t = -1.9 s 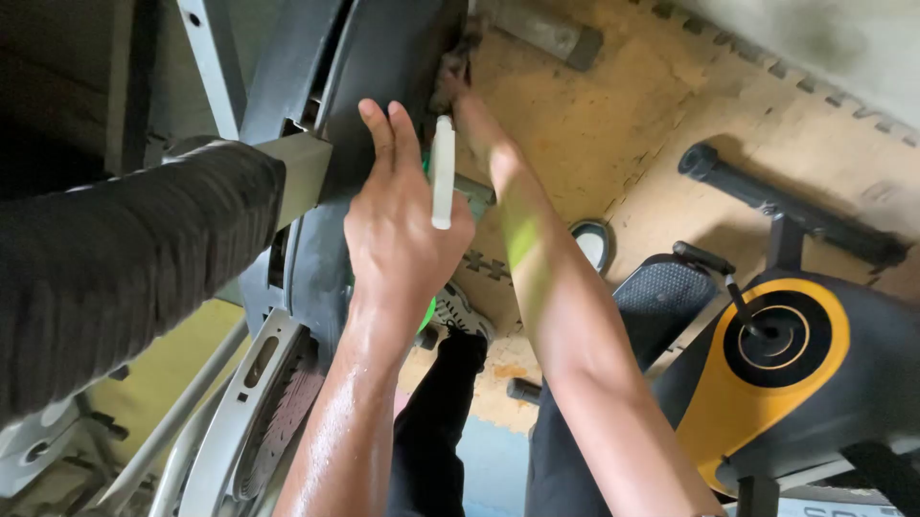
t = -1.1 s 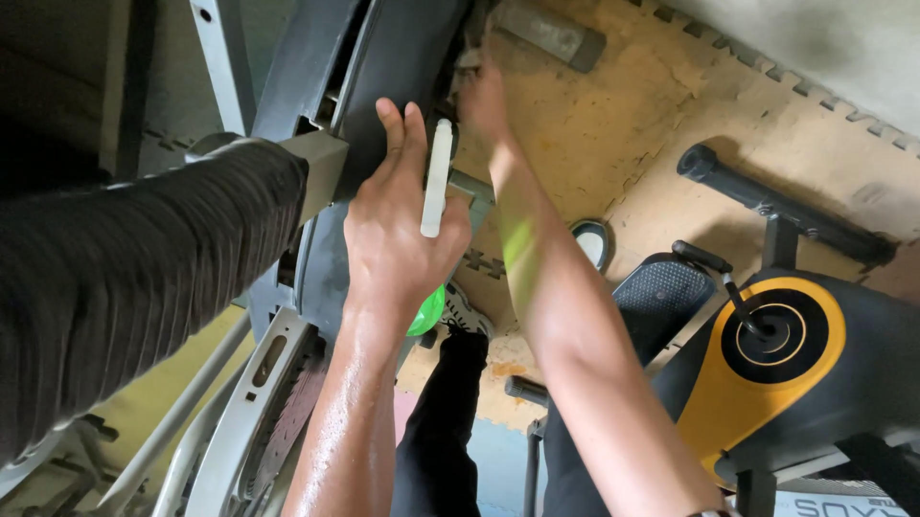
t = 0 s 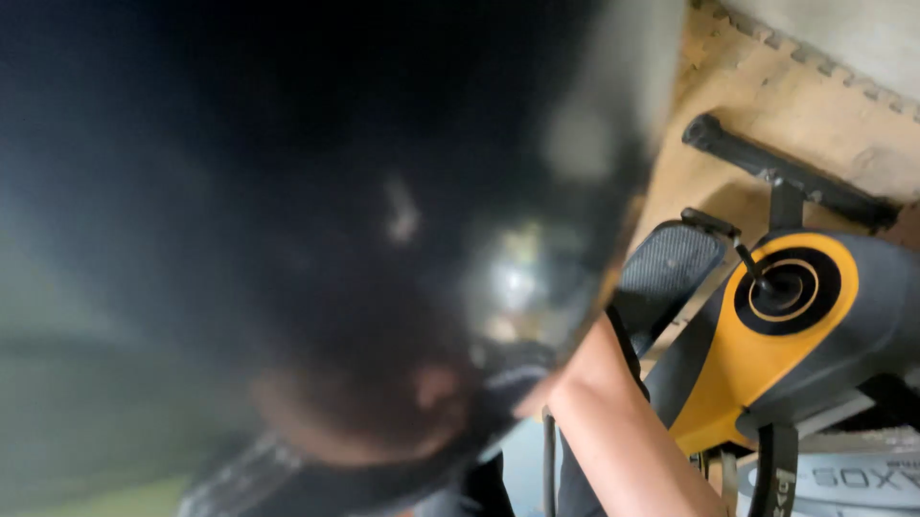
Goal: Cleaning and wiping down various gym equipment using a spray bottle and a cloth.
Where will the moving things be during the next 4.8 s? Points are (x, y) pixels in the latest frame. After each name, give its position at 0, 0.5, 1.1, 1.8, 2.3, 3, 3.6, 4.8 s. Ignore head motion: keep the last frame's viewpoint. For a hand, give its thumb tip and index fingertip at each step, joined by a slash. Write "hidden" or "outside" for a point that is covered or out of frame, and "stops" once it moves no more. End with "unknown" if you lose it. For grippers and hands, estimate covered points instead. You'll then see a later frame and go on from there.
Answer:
green spray bottle with white trigger head: (399, 270) (399, 313) (341, 252) (333, 347) (351, 287) (340, 288) (423, 235) (459, 187)
dark red and grey cleaning cloth: hidden hidden (367, 138) hidden hidden hidden (393, 146) (424, 91)
left hand: (414, 182)/(411, 149) (400, 195)/(395, 173) (351, 203)/(290, 135) (329, 256)/(316, 229) (353, 241)/(306, 172) (334, 235)/(302, 184) (415, 192)/(398, 154) (457, 149)/(444, 126)
right hand: (427, 183)/(421, 151) (398, 170)/(398, 140) (367, 130)/(377, 94) (391, 210)/(389, 182) (364, 226)/(351, 185) (385, 94)/(380, 91) (397, 139)/(385, 136) (427, 106)/(430, 82)

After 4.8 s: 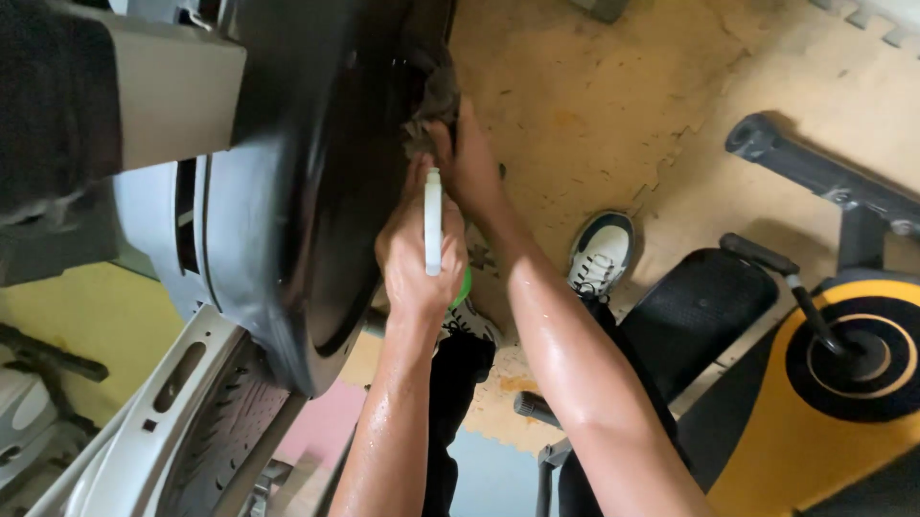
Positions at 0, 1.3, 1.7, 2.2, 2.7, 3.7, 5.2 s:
green spray bottle with white trigger head: (437, 256) (443, 239) (447, 235) (443, 230) (442, 241) (430, 300) (429, 302)
dark red and grey cleaning cloth: (433, 103) (464, 51) (462, 65) (454, 28) (457, 17) (453, 81) (493, 167)
left hand: (442, 206)/(431, 171) (448, 186)/(435, 148) (453, 181)/(441, 138) (448, 175)/(435, 137) (445, 188)/(430, 147) (439, 251)/(431, 222) (434, 267)/(427, 229)
right hand: (433, 124)/(442, 93) (465, 68)/(467, 69) (472, 58)/(465, 45) (471, 23)/outside (444, 12)/outside (442, 115)/(472, 70) (485, 157)/(495, 152)

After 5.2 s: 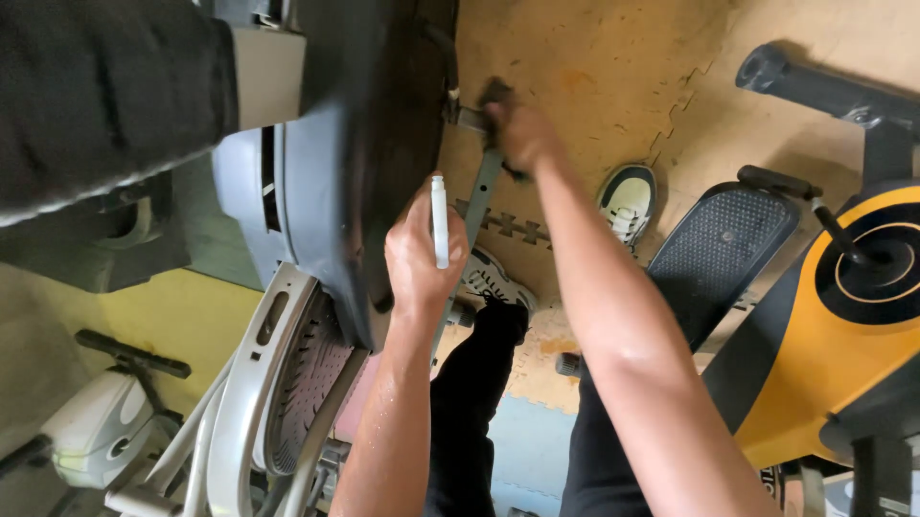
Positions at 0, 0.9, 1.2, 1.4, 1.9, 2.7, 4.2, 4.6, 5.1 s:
green spray bottle with white trigger head: (441, 247) (429, 269) (441, 269) (452, 264) (456, 271) (420, 312) (421, 295) (431, 301) (436, 283)
dark red and grey cleaning cloth: (497, 118) (476, 135) (482, 155) (474, 187) (497, 145) (460, 100) hidden (447, 131) (442, 172)
left hand: (444, 211)/(434, 175) (433, 239)/(428, 209) (451, 247)/(443, 205) (464, 245)/(456, 205) (468, 257)/(460, 215) (425, 274)/(413, 232) (431, 252)/(397, 196) (436, 260)/(407, 208) (446, 269)/(438, 224)
right hand: (488, 107)/(499, 103) (479, 173)/(481, 118) (473, 220)/(468, 171) (459, 249)/(456, 214) (500, 201)/(481, 162) (454, 127)/(475, 85) (445, 137)/(434, 110) (466, 85)/(457, 56) (451, 156)/(448, 144)

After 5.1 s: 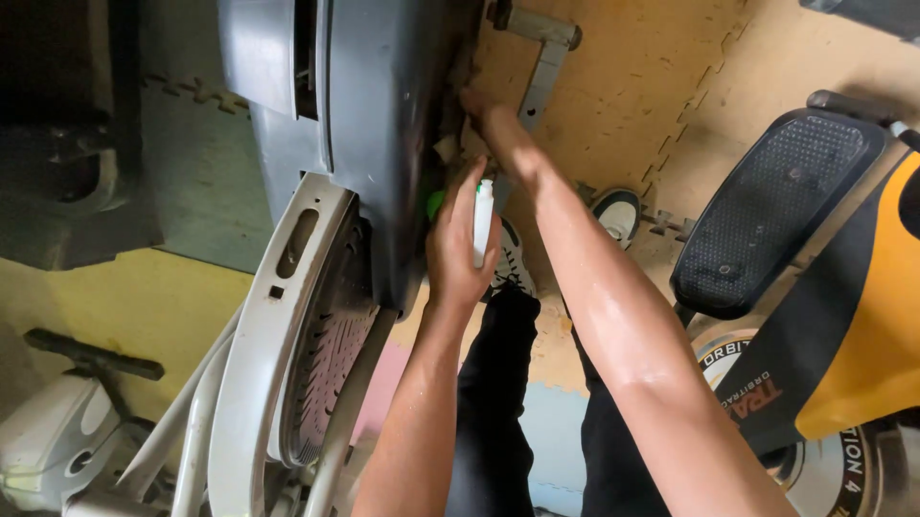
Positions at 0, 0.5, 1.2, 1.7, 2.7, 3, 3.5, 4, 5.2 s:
green spray bottle with white trigger head: (477, 230) (482, 247) (473, 249) (467, 285) (468, 307) (450, 321) (457, 309) (451, 310) (455, 302)
dark red and grey cleaning cloth: (454, 122) (478, 60) (467, 115) (481, 108) (507, 79) (458, 192) (482, 118) (477, 136) (493, 98)
left hand: (486, 213)/(478, 159) (487, 222)/(477, 173) (473, 225)/(457, 170) (465, 262)/(426, 200) (468, 278)/(447, 206) (457, 298)/(423, 219) (456, 276)/(438, 224) (455, 284)/(434, 232) (459, 278)/(445, 249)
right hand: (466, 102)/(457, 92) (482, 80)/(481, 64) (481, 113)/(461, 118) (486, 108)/(464, 100) (504, 84)/(494, 64) (458, 248)/(450, 232) (482, 176)/(478, 178) (468, 163)/(469, 140) (503, 86)/(495, 61)

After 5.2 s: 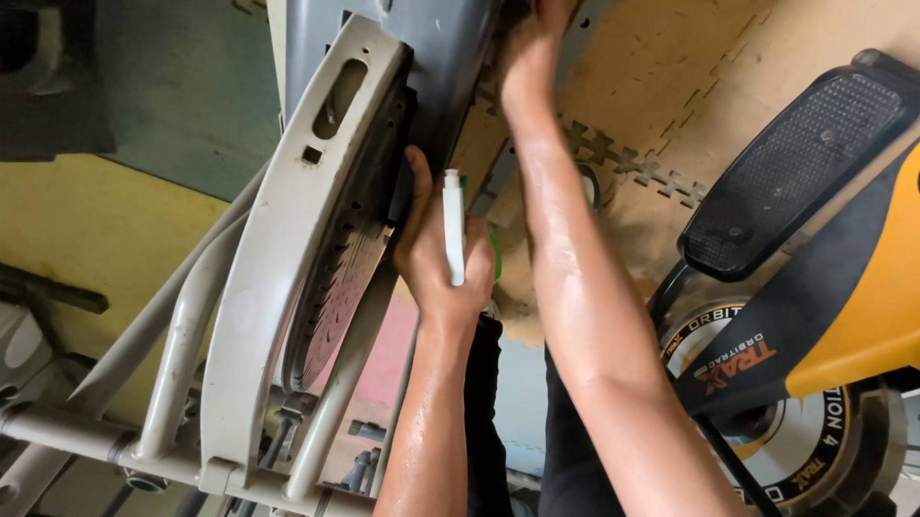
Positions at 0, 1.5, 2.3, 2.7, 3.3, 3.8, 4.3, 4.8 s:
green spray bottle with white trigger head: (460, 247) (514, 406) (511, 439) (501, 399) (489, 360) (482, 356) (477, 353) (480, 345)
dark red and grey cleaning cloth: (510, 22) (496, 128) (537, 199) (482, 225) (495, 182) (490, 201) (503, 249) (511, 205)
left hand: (467, 219)/(454, 183) (517, 381)/(487, 334) (512, 415)/(486, 380) (501, 373)/(478, 347) (487, 341)/(481, 323) (478, 336)/(467, 314) (472, 335)/(458, 319) (482, 333)/(474, 319)
right hand: (524, 8)/outside (484, 163)/(508, 100) (522, 224)/(530, 182) (468, 275)/(484, 202) (509, 164)/(486, 143) (499, 174)/(480, 196) (518, 242)/(507, 227) (495, 242)/(504, 203)

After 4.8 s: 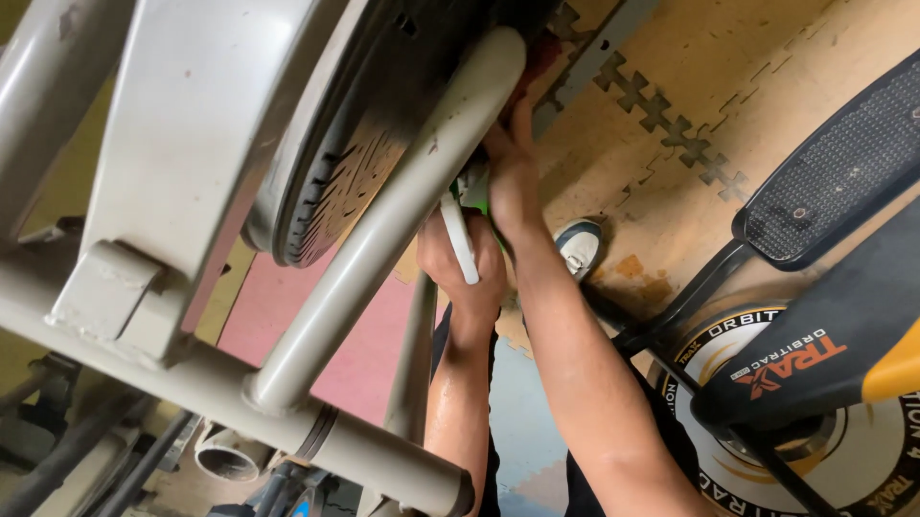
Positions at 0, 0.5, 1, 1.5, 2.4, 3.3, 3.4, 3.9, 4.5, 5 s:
green spray bottle with white trigger head: (461, 237) (488, 252) (493, 242) (496, 241) (502, 249) (470, 299) (469, 308) (482, 318) (492, 325) (485, 328)
dark red and grey cleaning cloth: (535, 65) (510, 99) (501, 121) (519, 97) (519, 150) (517, 130) (537, 104) (544, 122) (546, 124) (591, 116)
left hand: (467, 222)/(462, 193) (488, 230)/(482, 182) (492, 221)/(489, 179) (495, 216)/(490, 168) (512, 234)/(514, 198) (478, 285)/(476, 249) (474, 290)/(470, 255) (487, 307)/(490, 269) (499, 323)/(510, 281) (493, 327)/(501, 284)
right hand: (504, 117)/(525, 65) (524, 98)/(527, 53) (514, 96)/(515, 58) (565, 52)/(555, 19) (516, 216)/(478, 190) (545, 187)/(495, 156) (531, 145)/(515, 109) (558, 146)/(549, 97) (571, 164)/(548, 110) (574, 161)/(575, 134)

